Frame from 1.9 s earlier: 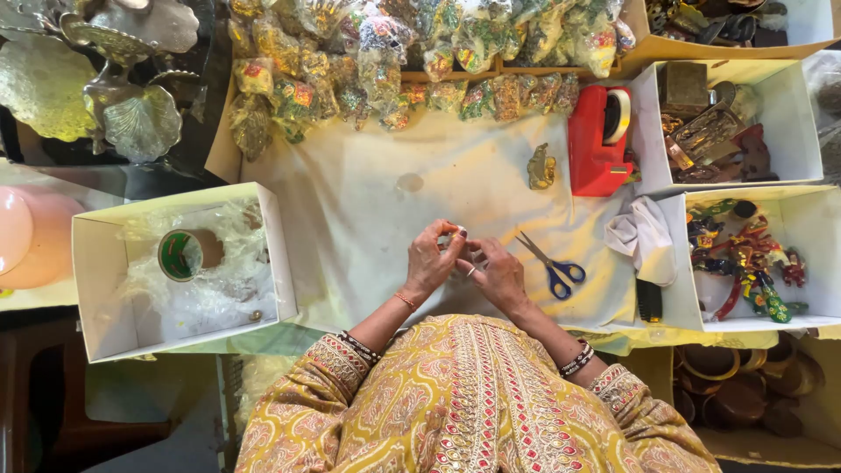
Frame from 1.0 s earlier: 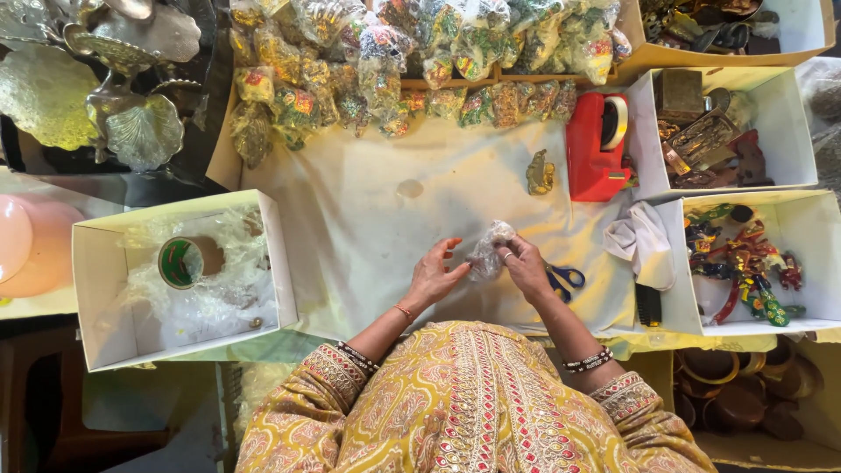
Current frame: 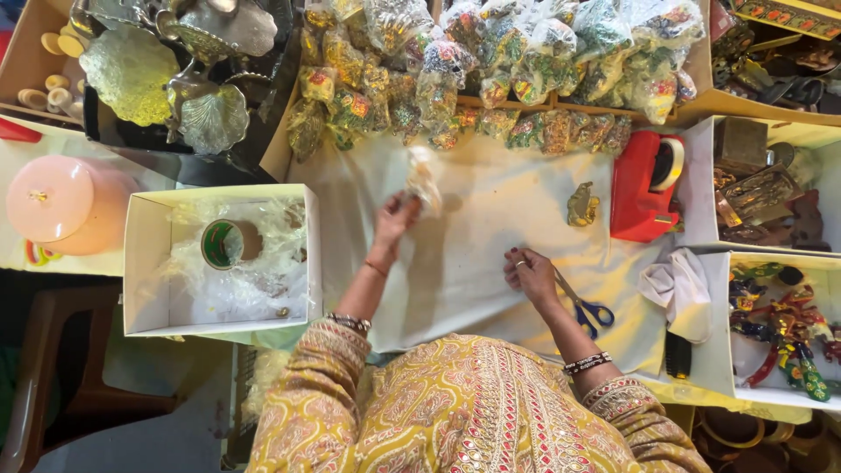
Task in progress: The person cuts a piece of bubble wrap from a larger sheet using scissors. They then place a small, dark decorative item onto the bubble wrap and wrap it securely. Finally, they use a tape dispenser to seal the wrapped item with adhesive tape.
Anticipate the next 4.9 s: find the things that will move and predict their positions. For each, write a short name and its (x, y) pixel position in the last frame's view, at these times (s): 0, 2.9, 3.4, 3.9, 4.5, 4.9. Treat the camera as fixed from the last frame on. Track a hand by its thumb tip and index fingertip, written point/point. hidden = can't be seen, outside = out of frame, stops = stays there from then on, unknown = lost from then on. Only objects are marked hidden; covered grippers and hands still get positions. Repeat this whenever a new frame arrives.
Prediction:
small bubble-wrapped figurine: (422, 180) (369, 64) stops
right hand: (514, 249)/(506, 258) (521, 243)/(514, 251) (520, 238)/(513, 247) (527, 242)/(522, 243) (565, 272)/(575, 256) (565, 276)/(572, 258)

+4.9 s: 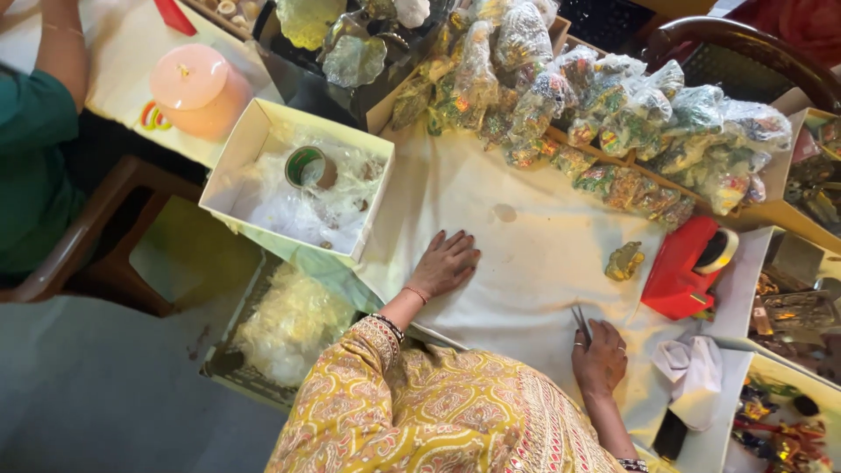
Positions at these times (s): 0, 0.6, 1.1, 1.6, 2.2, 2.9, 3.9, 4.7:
left hand: (471, 270)/(477, 254) (467, 276)/(469, 257) (466, 277)/(464, 257) (454, 270)/(452, 247) (399, 270)/(386, 250) (362, 237)/(358, 217) (347, 306)/(349, 306) (375, 291)/(355, 276)
right hand: (580, 335)/(592, 321) (587, 322)/(596, 308) (592, 306)/(600, 290) (594, 319)/(600, 307) (593, 321)/(602, 310) (593, 327)/(603, 312) (597, 328)/(609, 313) (597, 334)/(610, 320)

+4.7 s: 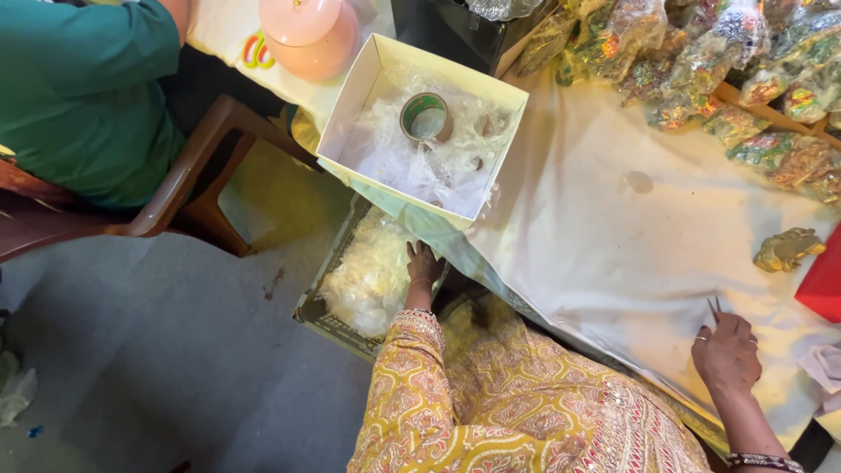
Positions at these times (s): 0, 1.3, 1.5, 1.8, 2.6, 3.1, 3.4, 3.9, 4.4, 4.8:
clear bubble wrap sheet: hidden (550, 271) (593, 275) (598, 270) (599, 303) (603, 321) (594, 309) (644, 300) (671, 318) (693, 347)
left hand: (447, 258)/(427, 240) (606, 309)/(612, 278) (605, 300)/(557, 243) (591, 296)/(568, 269) (583, 289)/(557, 248) (584, 291)/(589, 281) (579, 273)/(569, 271) (635, 318)/(632, 303) (667, 333)/(664, 314) (706, 345)/(698, 317)
right hand: (703, 330)/(721, 316) (609, 300)/(597, 290) (639, 288)/(620, 289) (649, 302)/(641, 276) (644, 300)/(636, 295) (626, 308)/(619, 295) (638, 304)/(641, 301) (649, 319)/(670, 292) (671, 337)/(686, 327) (711, 350)/(724, 345)

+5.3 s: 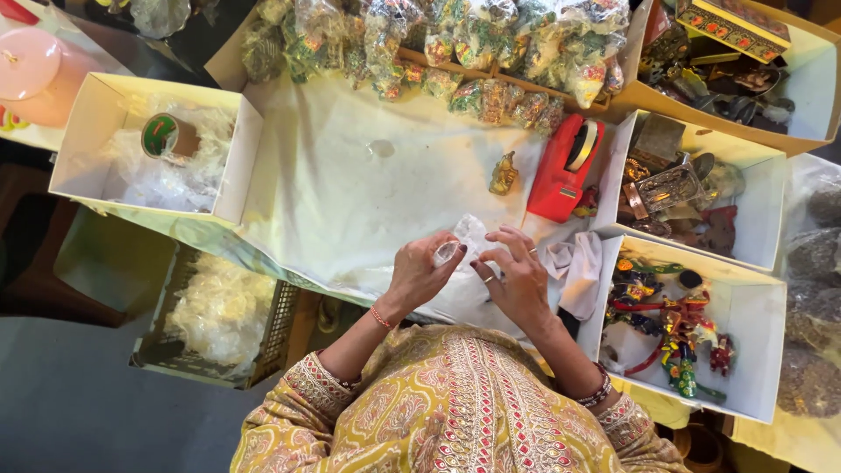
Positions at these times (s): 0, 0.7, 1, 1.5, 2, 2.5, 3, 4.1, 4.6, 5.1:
clear bubble wrap sheet: (464, 252) (424, 241) (410, 226) (299, 208) (332, 218) (371, 210) (370, 225) (382, 195) (390, 197) (371, 192)
left hand: (464, 249)/(458, 246) (376, 184)/(381, 193) (418, 222)/(419, 217) (411, 244)/(414, 233) (378, 200)/(368, 189) (398, 219)/(400, 212) (411, 241)/(417, 220) (354, 188)/(363, 176) (369, 193)/(338, 152) (319, 148)/(329, 145)
right hand: (477, 265)/(483, 256) (525, 231)/(533, 221) (463, 238)/(480, 204) (411, 248)/(411, 217) (413, 253)/(420, 248) (443, 225)/(435, 225) (438, 228)/(433, 224) (460, 227)/(453, 217) (464, 227)/(465, 221) (447, 238)/(446, 228)

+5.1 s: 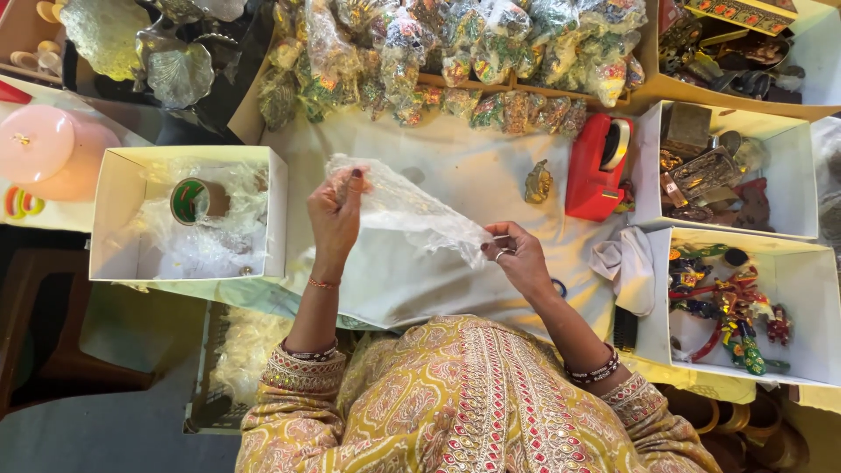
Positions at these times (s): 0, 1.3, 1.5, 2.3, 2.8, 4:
clear bubble wrap sheet: (410, 210) (399, 215) (396, 225) (407, 217) (417, 205) (424, 208)
left hand: (361, 174)/(368, 170) (421, 247)/(418, 246) (415, 243)/(415, 240) (438, 275)/(433, 279) (444, 288)/(450, 263) (387, 249)/(387, 250)
right hand: (487, 243)/(484, 234) (488, 230)/(486, 230) (488, 226)/(486, 225) (493, 235)/(493, 245) (499, 252)/(495, 249) (500, 236)/(492, 224)

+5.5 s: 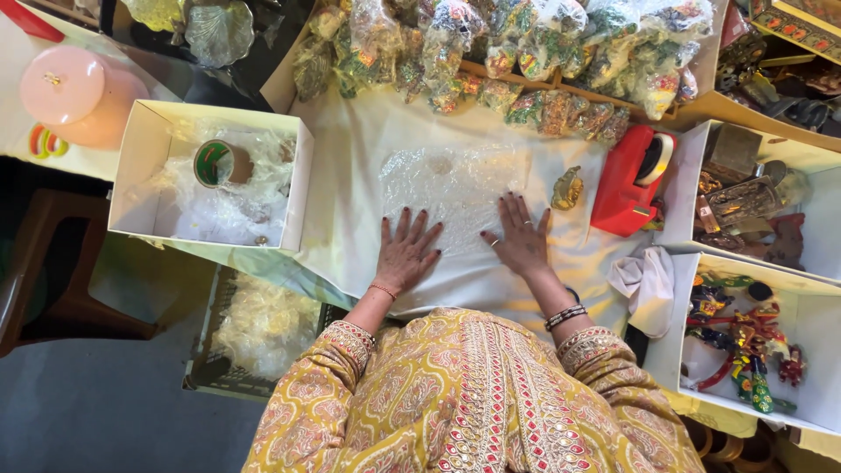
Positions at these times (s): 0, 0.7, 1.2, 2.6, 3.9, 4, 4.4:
clear bubble wrap sheet: (452, 200) (454, 198) (464, 211) (467, 212) (457, 222) stops
left hand: (438, 253)/(440, 223) (402, 253)/(406, 238) (402, 216)/(397, 223) (421, 230)/(423, 223) (477, 246)/(484, 216) (475, 247)/(486, 217) (468, 245)/(483, 217)
right hand: (484, 234)/(501, 199) (514, 249)/(510, 242) (521, 229)/(525, 230) (504, 255)/(504, 230) (474, 254)/(486, 213) (481, 254)/(494, 215) (515, 227)/(531, 204)

